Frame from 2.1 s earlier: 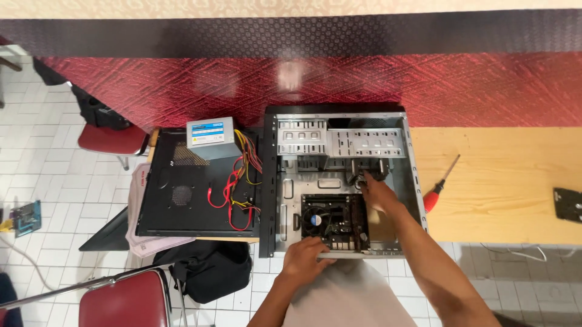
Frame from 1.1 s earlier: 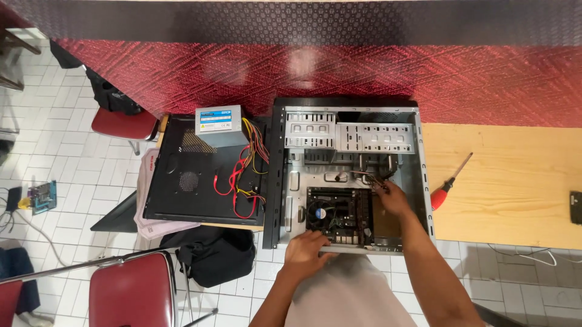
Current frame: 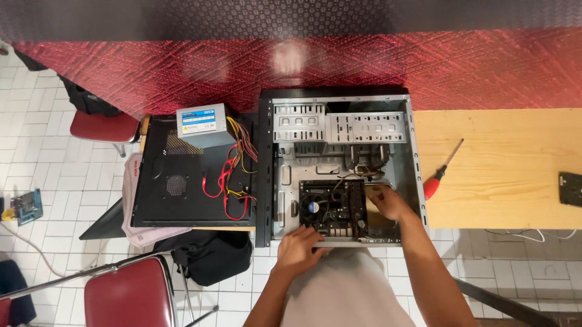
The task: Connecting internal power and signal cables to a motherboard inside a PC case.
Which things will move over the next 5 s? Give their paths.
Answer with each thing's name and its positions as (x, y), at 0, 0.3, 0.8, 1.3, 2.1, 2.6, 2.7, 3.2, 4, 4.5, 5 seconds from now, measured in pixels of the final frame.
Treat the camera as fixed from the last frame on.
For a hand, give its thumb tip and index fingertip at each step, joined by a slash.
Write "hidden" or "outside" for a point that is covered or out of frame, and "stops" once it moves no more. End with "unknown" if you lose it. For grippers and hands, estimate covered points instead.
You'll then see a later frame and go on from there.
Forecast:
right hand: (369, 194)/(373, 188) (372, 191)/(375, 181) (384, 187)/(388, 165) (368, 188)/(372, 186) (370, 188)/(368, 181) (373, 190)/(369, 180) (372, 186)/(370, 178) (379, 177)/(377, 176) (374, 187)/(370, 181) (371, 188)/(372, 184) (369, 192)/(372, 190)

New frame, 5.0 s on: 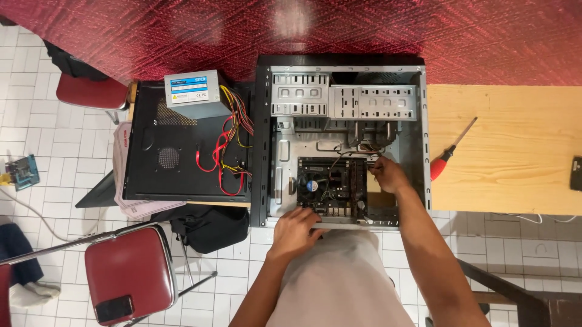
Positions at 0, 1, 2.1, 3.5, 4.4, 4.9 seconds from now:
left hand: (324, 231)/(319, 223) (327, 231)/(319, 221) (323, 195)/(313, 208) (329, 201)/(318, 205) (338, 202)/(326, 202) (337, 199)/(325, 201)
right hand: (371, 171)/(374, 169) (370, 164)/(371, 163) (376, 172)/(371, 164) (383, 166)/(382, 161) (377, 164)/(375, 164) (376, 165)/(376, 164)

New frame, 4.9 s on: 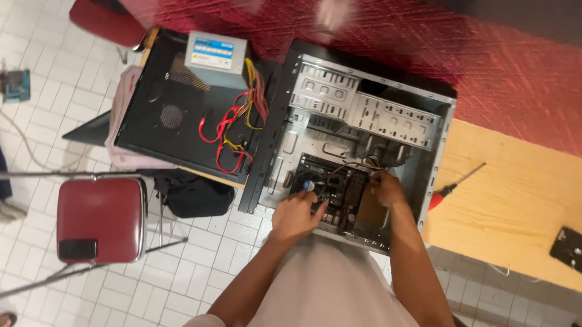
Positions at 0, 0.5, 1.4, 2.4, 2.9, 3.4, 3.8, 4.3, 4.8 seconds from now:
right hand: (372, 181)/(372, 179) (371, 183)/(371, 179) (369, 181)/(368, 176) (364, 176)/(362, 174) (371, 180)/(368, 179) (366, 183)/(359, 183) (367, 180)/(361, 174) (367, 180)/(365, 176) (368, 181)/(364, 179)

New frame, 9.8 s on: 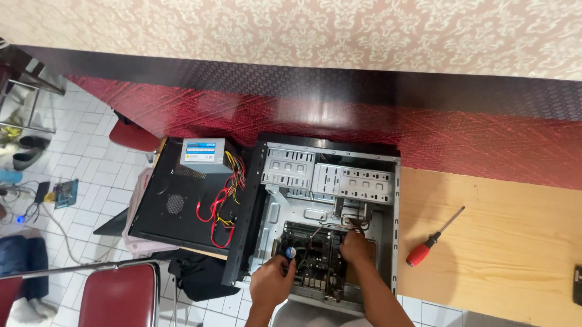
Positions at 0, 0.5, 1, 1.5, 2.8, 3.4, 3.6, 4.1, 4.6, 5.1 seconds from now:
left hand: (294, 261)/(287, 270) (291, 260)/(287, 269) (293, 259)/(287, 267) (303, 274)/(293, 275) (322, 237)/(309, 240) (334, 246)/(328, 246) (329, 238)/(324, 235) (323, 227)/(321, 226) (318, 221)/(319, 221) (317, 221)/(317, 220)
right hand: (343, 246)/(346, 248) (343, 245)/(345, 248) (345, 245)/(348, 247) (349, 236)/(351, 242) (353, 243)/(352, 239) (347, 238)/(351, 233) (341, 240)/(347, 231) (351, 239)/(353, 238) (349, 239)/(352, 241) (350, 240)/(354, 243)

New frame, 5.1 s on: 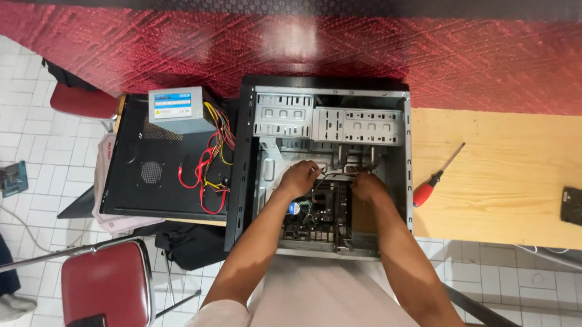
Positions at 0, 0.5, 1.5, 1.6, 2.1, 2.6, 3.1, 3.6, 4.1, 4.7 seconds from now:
bundle of thin front-panel cables: (337, 174) (340, 175) (336, 175) (336, 174) (336, 169) (333, 168) (337, 175) (341, 178) (347, 198) (343, 214)
left hand: (319, 171)/(317, 171) (321, 174)/(321, 171) (328, 179)/(325, 177) (329, 178)/(326, 177) (328, 175)/(324, 177) (321, 171)/(323, 172) (330, 190)/(337, 178) (333, 184)/(335, 175) (337, 203)/(343, 196) (331, 220)/(335, 213)
right hand: (354, 188)/(356, 192) (358, 184)/(361, 188) (343, 182)/(343, 184) (340, 183)/(341, 184) (341, 179)/(344, 181) (345, 167)/(345, 168) (344, 170)/(343, 171) (348, 174)/(354, 185) (356, 194)/(355, 198) (346, 210)/(348, 215)

